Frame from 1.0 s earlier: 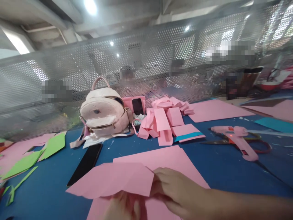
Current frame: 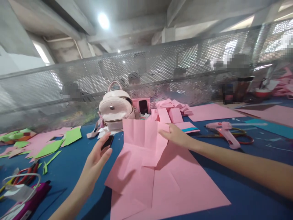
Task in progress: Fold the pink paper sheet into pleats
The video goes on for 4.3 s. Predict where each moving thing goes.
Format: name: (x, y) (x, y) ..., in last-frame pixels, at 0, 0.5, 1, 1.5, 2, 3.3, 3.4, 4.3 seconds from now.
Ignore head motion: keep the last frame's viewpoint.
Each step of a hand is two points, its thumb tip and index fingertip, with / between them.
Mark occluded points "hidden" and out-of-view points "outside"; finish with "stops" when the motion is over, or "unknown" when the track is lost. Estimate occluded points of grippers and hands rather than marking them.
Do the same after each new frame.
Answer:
creased pink paper sheet: (139, 156) (149, 157) (146, 137) (147, 169) (150, 173) stops
left hand: (110, 145)/(111, 136) (106, 163)/(103, 153) (124, 166)/(124, 158) (123, 146)/(123, 145) (135, 144)/(137, 142) (141, 149)/(142, 146) (141, 149)/(142, 146) (145, 154)/(144, 148)
right hand: (159, 131)/(158, 134) (173, 130)/(168, 130) (172, 134)/(168, 124) (184, 200)/(170, 170) (167, 153)/(166, 150) (153, 152)/(154, 151) (152, 152)/(153, 150) (152, 154)/(157, 152)

